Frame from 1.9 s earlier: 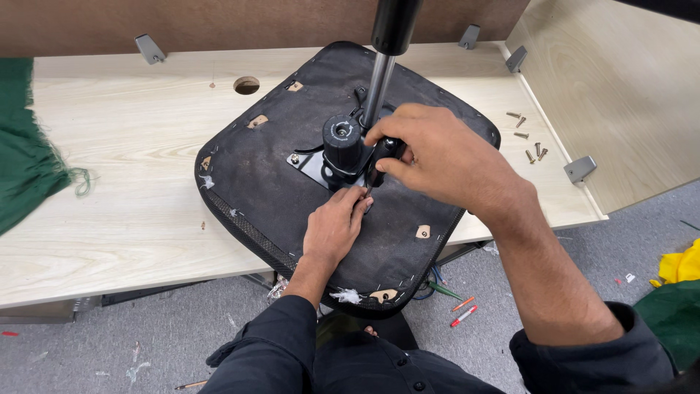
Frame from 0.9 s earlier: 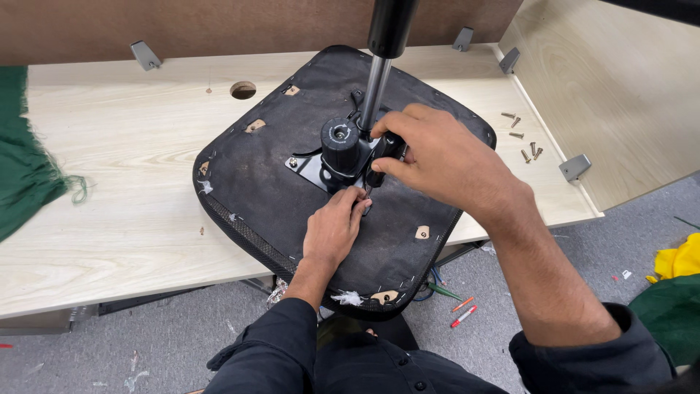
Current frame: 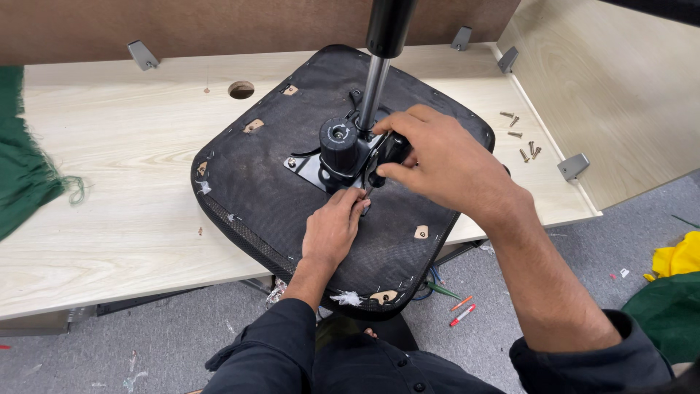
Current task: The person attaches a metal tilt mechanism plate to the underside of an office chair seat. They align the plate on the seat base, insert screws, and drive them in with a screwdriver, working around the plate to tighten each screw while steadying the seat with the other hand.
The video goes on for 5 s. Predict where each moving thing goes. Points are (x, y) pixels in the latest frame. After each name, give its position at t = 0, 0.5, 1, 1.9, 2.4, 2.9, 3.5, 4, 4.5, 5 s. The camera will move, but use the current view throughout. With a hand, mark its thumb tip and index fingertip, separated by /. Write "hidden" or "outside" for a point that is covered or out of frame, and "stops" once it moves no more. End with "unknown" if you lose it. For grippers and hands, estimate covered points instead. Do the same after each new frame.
right hand: (382, 168)/(378, 133) (380, 168)/(374, 136) (379, 164)/(381, 135) (377, 174)/(376, 139) (380, 174)/(373, 141) (368, 144)/(355, 129) (384, 143)/(366, 131) (386, 143)/(370, 130) (388, 142)/(368, 136) (386, 144)/(372, 132)

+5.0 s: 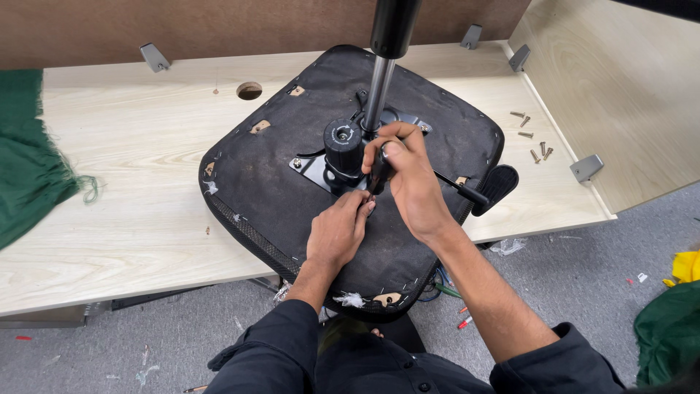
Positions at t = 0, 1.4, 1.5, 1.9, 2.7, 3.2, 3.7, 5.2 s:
right hand: (392, 146)/(378, 134) (384, 146)/(373, 139) (382, 146)/(375, 139) (389, 142)/(372, 137) (369, 148)/(368, 141) (377, 144)/(376, 137) (382, 138)/(376, 134) (386, 141)/(379, 137)

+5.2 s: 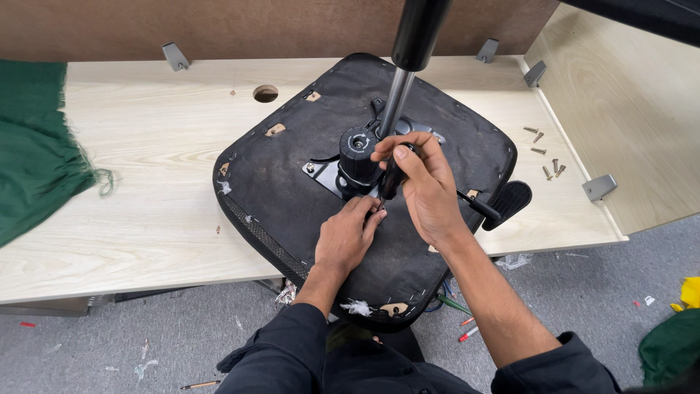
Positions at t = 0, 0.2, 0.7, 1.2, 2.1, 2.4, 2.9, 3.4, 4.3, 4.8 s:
black-handled screwdriver: (392, 177) (394, 174) (393, 174) (394, 175) (391, 177) (388, 179) (391, 183) (388, 181) (394, 191) (393, 185)
right hand: (403, 149)/(396, 145) (411, 146)/(394, 140) (408, 145)/(389, 142) (412, 148)/(395, 142) (407, 149)/(393, 143) (390, 173)/(391, 154) (392, 180)/(410, 159) (395, 190)/(394, 164) (400, 188)/(416, 172) (403, 195)/(399, 174)

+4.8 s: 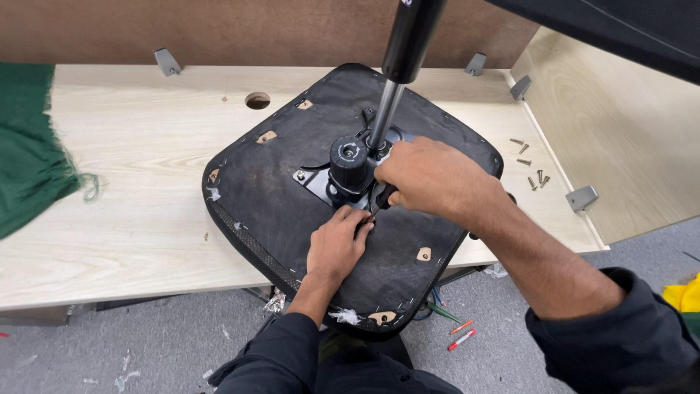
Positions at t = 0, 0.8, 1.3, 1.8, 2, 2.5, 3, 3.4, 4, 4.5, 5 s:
black-handled screwdriver: (384, 195) (380, 197) (389, 196) (369, 184) (350, 178) (368, 156) (384, 231) (395, 234) (406, 208) (444, 194) (445, 183)
black office chair seat with tilt mechanism and base: (353, 192) (353, 192) (353, 192) (353, 192) (353, 192) (355, 197) (354, 184) (356, 188) (353, 186) (372, 181) (368, 186)
silver screw: (370, 221) (367, 220) (367, 221) (364, 219) (361, 220) (356, 225) hidden hidden hidden hidden hidden
left hand: (371, 223)/(368, 217) (370, 223)/(367, 217) (368, 225)/(367, 216) (369, 224)/(366, 218) (355, 221)/(346, 211) (295, 193)/(265, 161) (288, 177)/(248, 149) (289, 183)/(233, 161) (284, 213)/(218, 210) (332, 237)/(281, 242) (372, 234)/(350, 205)
right hand: (394, 205)/(390, 184) (391, 210)/(380, 188) (392, 201)/(399, 182) (355, 197)/(370, 170) (331, 184)/(347, 168) (346, 158)/(354, 147) (350, 244)/(369, 206) (359, 235)/(381, 202) (377, 222)/(385, 187) (415, 198)/(423, 176) (414, 163)/(423, 168)

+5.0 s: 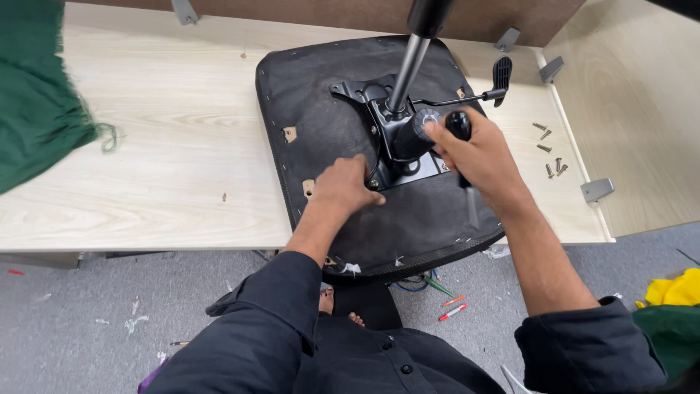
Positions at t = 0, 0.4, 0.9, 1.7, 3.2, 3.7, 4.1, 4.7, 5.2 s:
black-handled screwdriver: (463, 153) (420, 131) (408, 136) (409, 136) (402, 139) (399, 141) stops
silver screw: (374, 183) (375, 175) (373, 170) (377, 164) (371, 170) (374, 170) (372, 171) (371, 171) (375, 166)
left hand: (381, 202)/(361, 171) (386, 190)/(377, 180) (383, 185)/(378, 180) (382, 183)/(380, 179) (383, 191)/(374, 171) (380, 187)/(375, 182) (382, 194)/(375, 175) (380, 187)/(376, 182) (385, 182)/(377, 180)
right hand: (433, 130)/(441, 137) (428, 92)/(430, 100) (410, 99)/(412, 105) (405, 104)/(407, 110) (425, 104)/(418, 101) (415, 105)/(412, 102) (409, 106)/(401, 102) (407, 107)/(406, 107) (411, 112)/(408, 109)

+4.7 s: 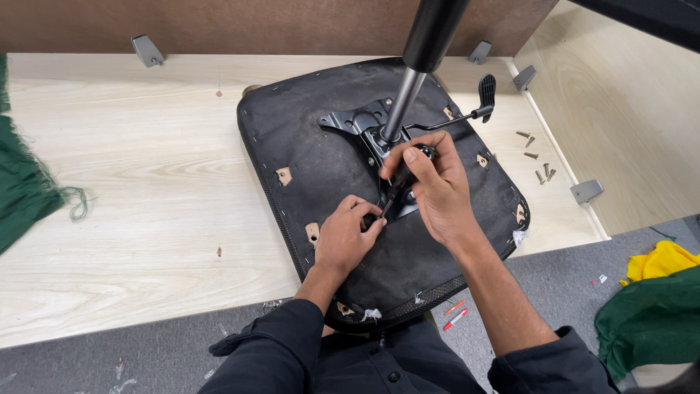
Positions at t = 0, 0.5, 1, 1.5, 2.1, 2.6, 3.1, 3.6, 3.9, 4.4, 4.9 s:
right hand: (412, 149)/(410, 148) (417, 154)/(412, 150) (416, 155)/(411, 149) (413, 154)/(405, 151) (419, 149)/(412, 149) (422, 147)/(406, 149) (428, 145)/(406, 148) (431, 148)/(412, 146) (409, 153)/(409, 151) (409, 153)/(400, 153) (414, 157)/(402, 155)

